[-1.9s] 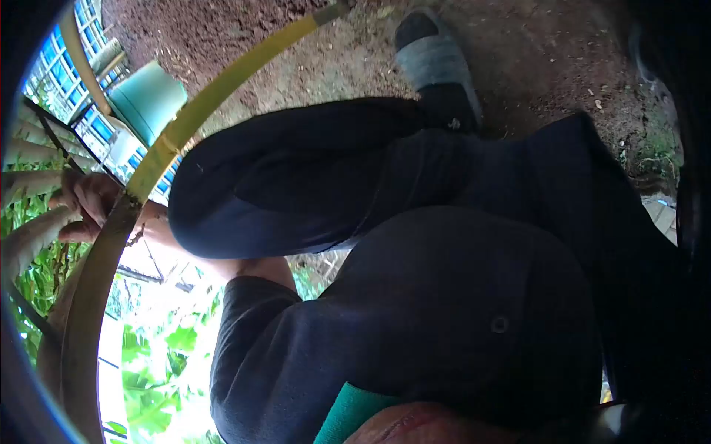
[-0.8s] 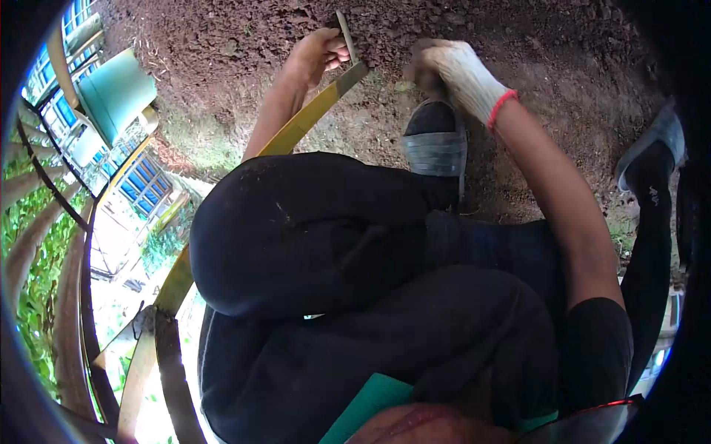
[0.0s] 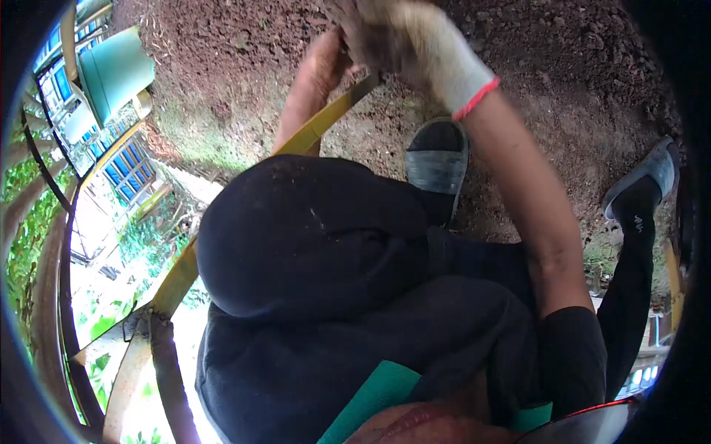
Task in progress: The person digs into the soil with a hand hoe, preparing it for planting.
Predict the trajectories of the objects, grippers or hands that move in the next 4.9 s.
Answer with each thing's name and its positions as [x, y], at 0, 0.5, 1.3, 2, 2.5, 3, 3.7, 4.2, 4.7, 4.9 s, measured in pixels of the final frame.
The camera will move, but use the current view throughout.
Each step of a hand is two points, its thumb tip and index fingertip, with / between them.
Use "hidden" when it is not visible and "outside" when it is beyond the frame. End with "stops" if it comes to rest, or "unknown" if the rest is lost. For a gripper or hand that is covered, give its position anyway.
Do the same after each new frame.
left hand: [343, 27]/[354, 27] [361, 43]/[369, 52] [297, 15]/[304, 8] [301, 48]/[301, 48] [250, 36]/[240, 36] [363, 162]/[367, 161] [503, 114]/[513, 94] [488, 125]/[499, 114] [478, 126]/[496, 109] [462, 121]/[482, 106]
right hand: [374, 15]/[362, 18] [393, 42]/[384, 50] [361, 7]/outside [388, 61]/[387, 50] outside [357, 25]/[373, 17] [578, 139]/[567, 100] [638, 269]/[643, 262] [636, 179]/[642, 172] [648, 200]/[653, 193]

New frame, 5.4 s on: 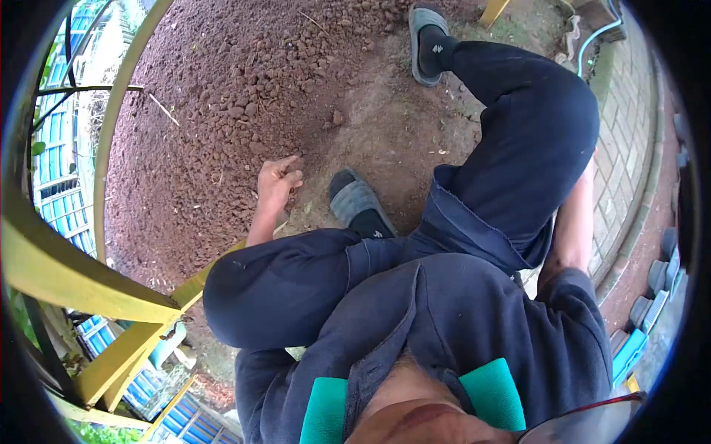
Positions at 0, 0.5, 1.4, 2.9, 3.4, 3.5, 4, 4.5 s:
machete-like digging blade: hidden [416, 26] [397, 79] [388, 102] [392, 120] [387, 106] [375, 112] [408, 90]
left hand: [297, 175]/[295, 162] [341, 121]/[338, 114] [365, 115]/[357, 109] [120, 101]/[138, 74] unknown
right hand: [523, 63]/[516, 56] [449, 48]/[449, 52] [403, 109]/[410, 92] [414, 137]/[421, 131] [409, 140]/[419, 134] [401, 128]/[409, 124] [401, 141]/[409, 129] [414, 117]/[424, 100]

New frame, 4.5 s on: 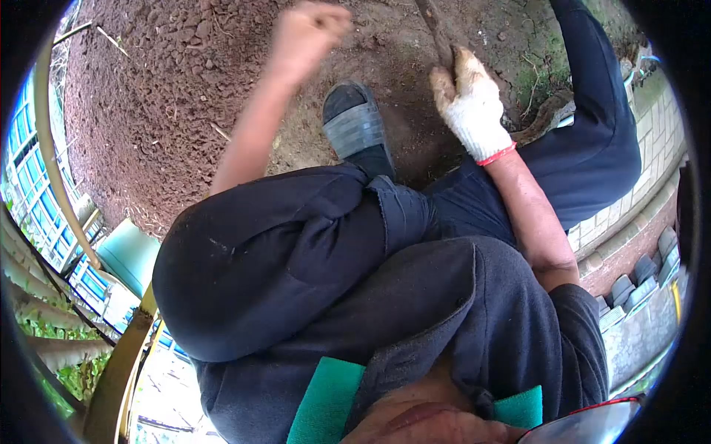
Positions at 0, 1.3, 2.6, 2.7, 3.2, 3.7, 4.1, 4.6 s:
machete-like digging blade: [434, 28] [418, 5] [401, 6] [406, 31] [400, 27] [438, 20] [432, 8] [390, 35]
left hand: [345, 27]/[346, 20] outside [367, 31]/[364, 27] [366, 27]/[364, 23] outside outside outside [371, 30]/[360, 18]
right hand: [434, 68]/[454, 47] [422, 37]/[439, 44] [406, 60]/[423, 47] [414, 78]/[430, 72] [406, 53]/[419, 50] [435, 55]/[450, 42] [429, 44]/[444, 35] [413, 74]/[427, 65]

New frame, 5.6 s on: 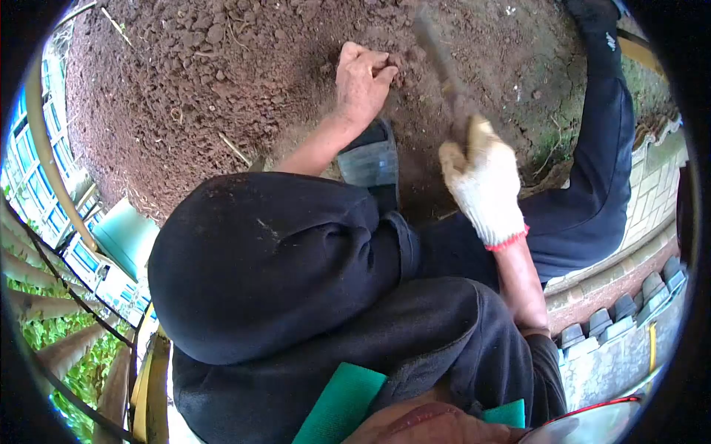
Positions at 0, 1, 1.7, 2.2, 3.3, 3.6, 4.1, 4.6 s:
machete-like digging blade: [447, 75] [518, 43] [473, 87] [561, 43] outside outside outside outside
left hand: [392, 70]/[385, 58] [416, 42]/[402, 31] [406, 50]/[404, 38] [426, 32]/[414, 13] [376, 52]/[370, 41] [331, 78]/[321, 64] [373, 63]/[366, 47] [398, 43]/[397, 28]
right hand: [450, 144]/[469, 134] [476, 100]/[498, 94] [461, 127]/[478, 127] [611, 52]/[627, 48] outside unknown

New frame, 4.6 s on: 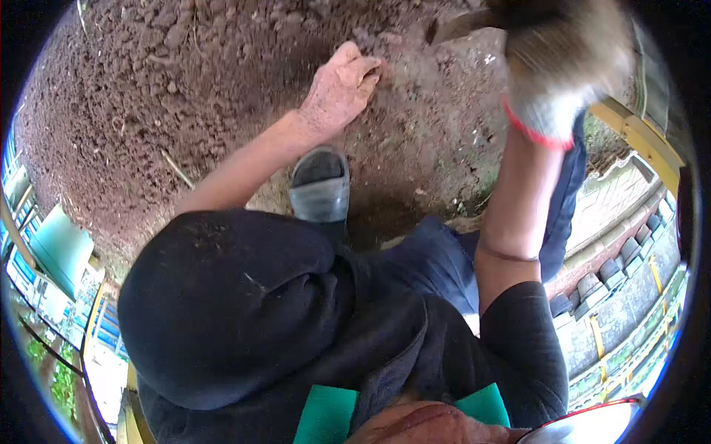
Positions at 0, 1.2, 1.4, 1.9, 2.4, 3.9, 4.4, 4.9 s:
machete-like digging blade: [472, 23] [461, 7] [464, 16] [390, 35] [421, 44] [424, 64] [433, 57] [376, 84]
left hand: [374, 80]/[377, 63] [149, 50]/[135, 47] [154, 41]/[144, 36] [186, 26]/[143, 10] outside [163, 86]/[140, 82] stops
right hand: outside outside outside outside [471, 14]/[482, 2] [503, 26]/[495, 2] [484, 38]/[490, 3] [413, 52]/[429, 16]

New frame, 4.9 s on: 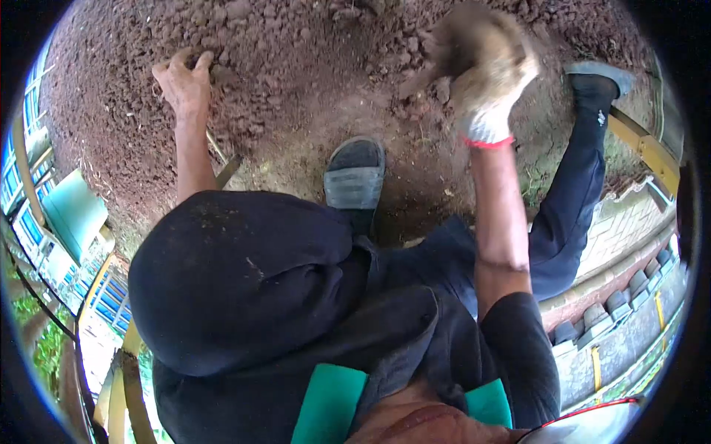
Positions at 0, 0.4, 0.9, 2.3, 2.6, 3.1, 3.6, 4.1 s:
machete-like digging blade: [428, 75] [483, 33] [486, 63] [486, 13] [494, 31] [468, 64] [438, 56] [372, 60]
left hand: [208, 55]/[188, 51] [201, 54]/[185, 47] [413, 86]/[416, 59] [418, 95]/[421, 52] [431, 145]/[451, 132] [378, 97]/[399, 90] [192, 81]/[177, 73] [224, 119]/[207, 110]
right hand: [462, 52]/[477, 23] [528, 25]/outside [524, 47]/[527, 33] outside [548, 5]/outside [517, 37]/[527, 21] [475, 16]/[466, 9] [393, 42]/[410, 5]

